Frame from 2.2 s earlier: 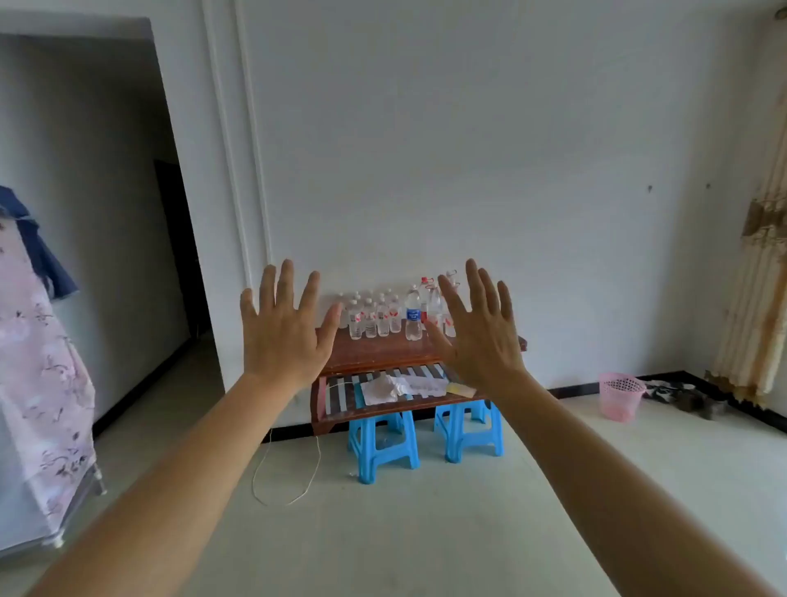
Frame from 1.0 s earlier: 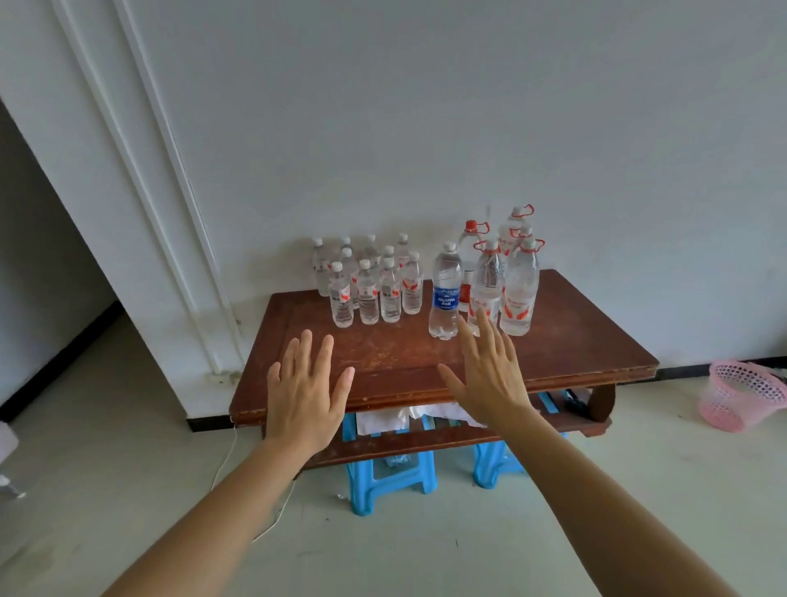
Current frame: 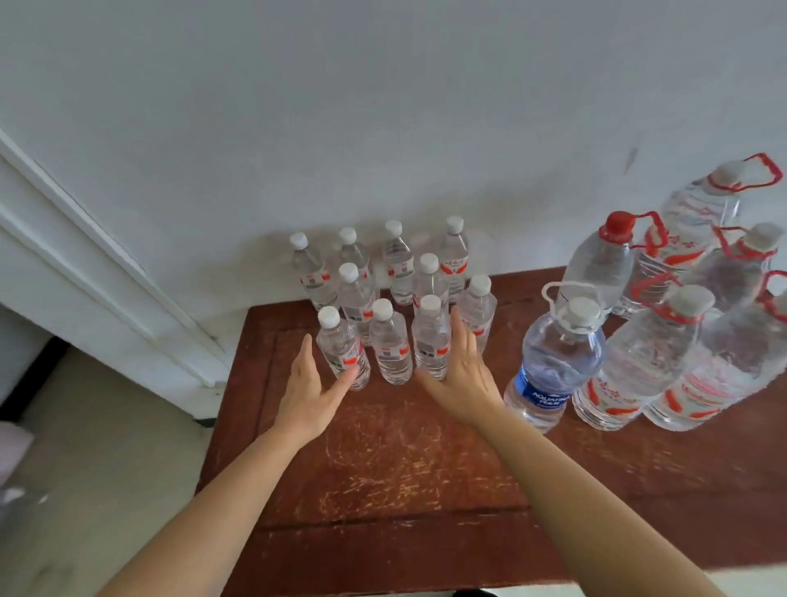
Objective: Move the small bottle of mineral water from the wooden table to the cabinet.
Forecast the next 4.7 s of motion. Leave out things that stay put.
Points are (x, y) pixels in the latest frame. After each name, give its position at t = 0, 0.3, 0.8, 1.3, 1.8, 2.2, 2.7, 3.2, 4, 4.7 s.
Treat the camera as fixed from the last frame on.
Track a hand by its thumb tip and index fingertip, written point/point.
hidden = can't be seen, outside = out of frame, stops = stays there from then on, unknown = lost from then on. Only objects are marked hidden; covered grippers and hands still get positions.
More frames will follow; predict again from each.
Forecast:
small clear water bottle with white cap: (343, 351) (343, 350) (339, 377) (311, 418) (265, 476) outside hidden hidden hidden hidden
small clear water bottle with white cap: (432, 338) (431, 336) (434, 365) (423, 406) (378, 398) outside hidden hidden hidden hidden
left hand: (357, 365)/(308, 334) (366, 336)/(317, 318) (343, 383)/(311, 350) (320, 431)/(274, 401) (270, 469)/(201, 456) outside unknown
right hand: (411, 363)/(453, 303) (412, 344)/(446, 305) (409, 375)/(446, 344) (390, 419)/(432, 383) (358, 417)/(380, 371) outside unknown

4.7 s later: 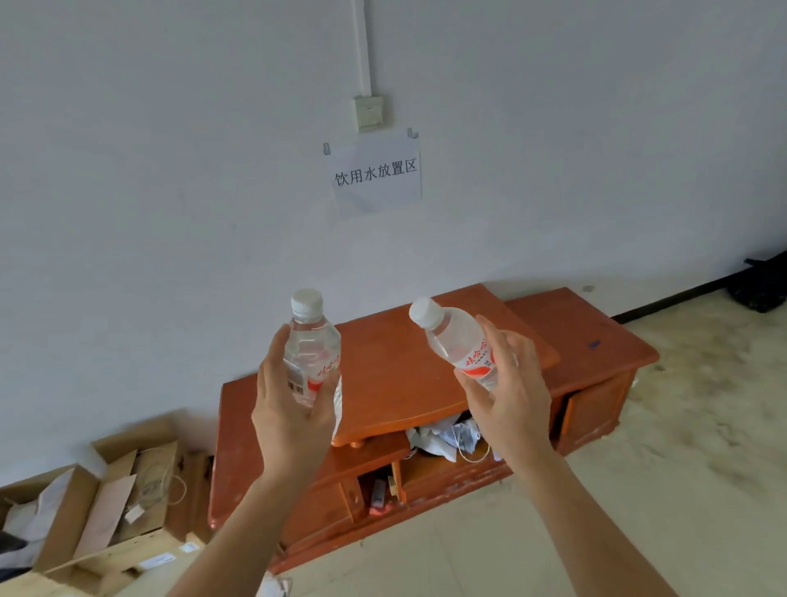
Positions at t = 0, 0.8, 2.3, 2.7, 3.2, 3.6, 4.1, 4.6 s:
small clear water bottle with white cap: (312, 363) (305, 301) (333, 319) (333, 319) hidden hidden hidden hidden
small clear water bottle with white cap: (465, 348) (366, 285) (360, 309) (360, 309) hidden hidden hidden hidden
left hand: (335, 375)/(283, 329) (315, 299)/(288, 282) (286, 215)/(276, 213) (207, 159)/(187, 150) outside unknown
right hand: (457, 374)/(483, 321) (356, 294)/(371, 276) (332, 217)/(336, 204) (289, 149)/(285, 139) (107, 195)/(76, 188) unknown

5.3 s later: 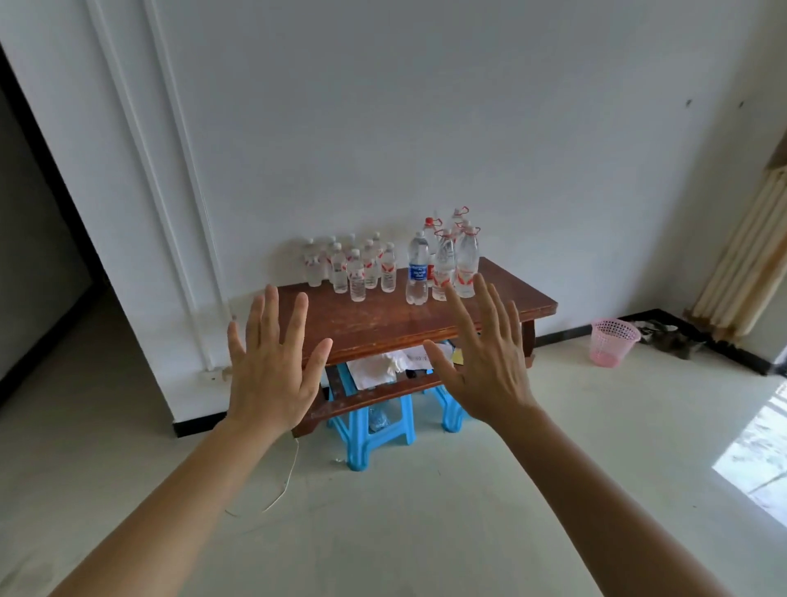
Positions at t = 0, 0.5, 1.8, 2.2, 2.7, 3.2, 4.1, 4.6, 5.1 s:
small clear water bottle with white cap: (338, 270) (338, 270) (340, 267) (334, 272) (324, 229) (358, 216) (702, 583) hidden hidden
small clear water bottle with white cap: (357, 277) (357, 277) (359, 275) (361, 282) (362, 225) (401, 221) outside hidden hidden
left hand: (323, 339)/(299, 296) (353, 244)/(339, 227) (347, 271)/(338, 261) (344, 270)/(334, 269) (334, 233)/(318, 225) (362, 223)/(360, 204) (593, 578)/(689, 571) unknown
right hand: (428, 338)/(449, 282) (400, 244)/(414, 215) (348, 276)/(368, 258) (351, 281)/(365, 268) (353, 232)/(369, 221) (395, 233)/(411, 210) outside unknown

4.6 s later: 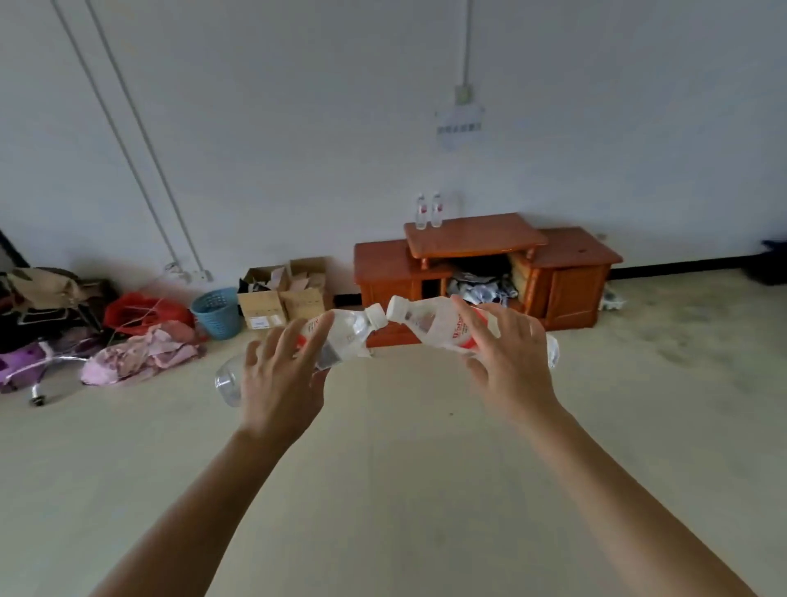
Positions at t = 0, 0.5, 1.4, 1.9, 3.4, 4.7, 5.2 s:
small clear water bottle with white cap: (307, 348) (408, 238) (424, 168) (436, 156) (435, 205) hidden hidden
small clear water bottle with white cap: (467, 330) (512, 232) (472, 166) (471, 158) (450, 203) hidden hidden
left hand: (328, 376)/(326, 314) (414, 258)/(421, 218) (428, 179)/(424, 156) (442, 161)/(430, 149) (441, 207)/(430, 201) (322, 128)/(306, 120) (240, 182)/(211, 179)
right hand: (463, 360)/(460, 294) (508, 253)/(514, 209) (467, 179)/(472, 152) (468, 167)/(475, 147) (444, 207)/(450, 200) (333, 121)/(325, 113) (223, 162)/(200, 147)

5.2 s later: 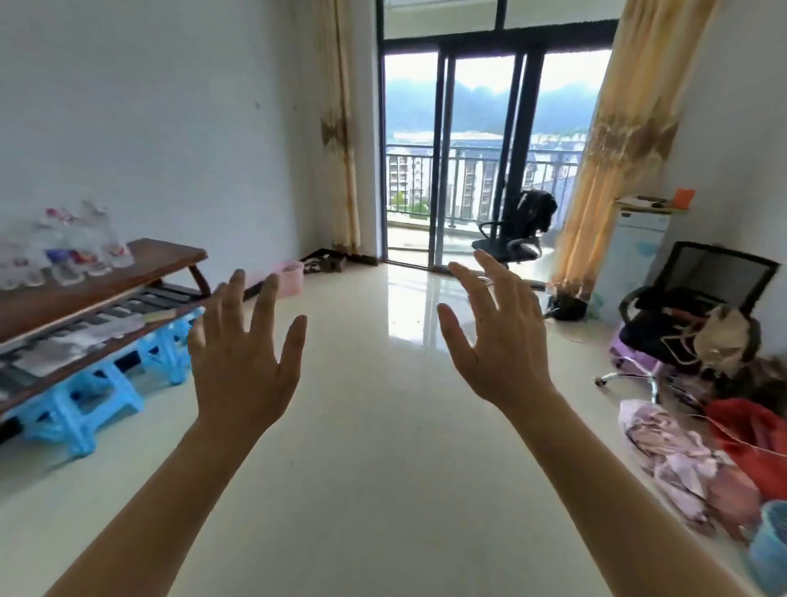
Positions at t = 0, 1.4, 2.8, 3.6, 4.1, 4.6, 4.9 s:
left hand: (298, 318)/(269, 281) outside outside outside outside outside outside
right hand: (447, 303)/(457, 265) (48, 204)/(46, 189) outside outside outside outside outside

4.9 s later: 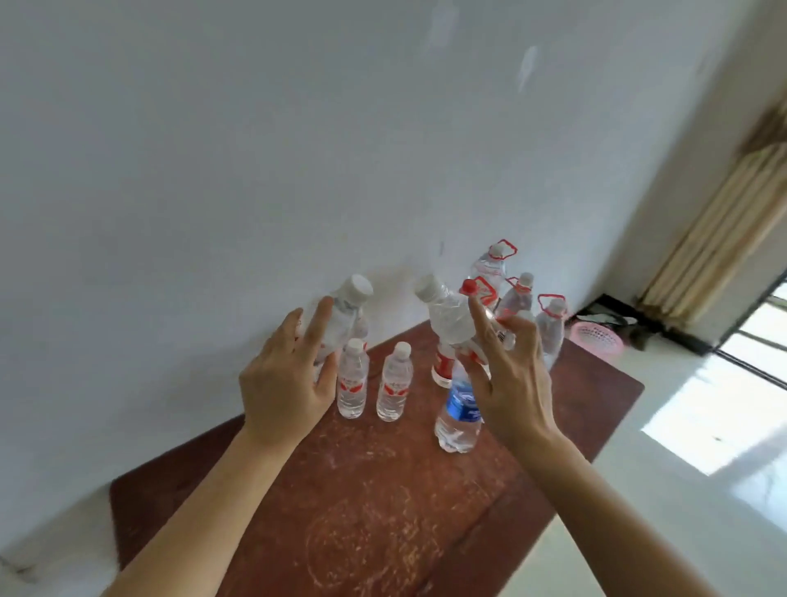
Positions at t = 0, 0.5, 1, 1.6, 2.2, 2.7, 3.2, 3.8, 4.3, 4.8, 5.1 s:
small clear water bottle with white cap: (330, 325) outside hidden hidden hidden hidden hidden hidden hidden hidden hidden
small clear water bottle with white cap: (461, 320) outside hidden hidden hidden hidden hidden hidden hidden hidden hidden
left hand: (339, 350)/(325, 298) outside unknown

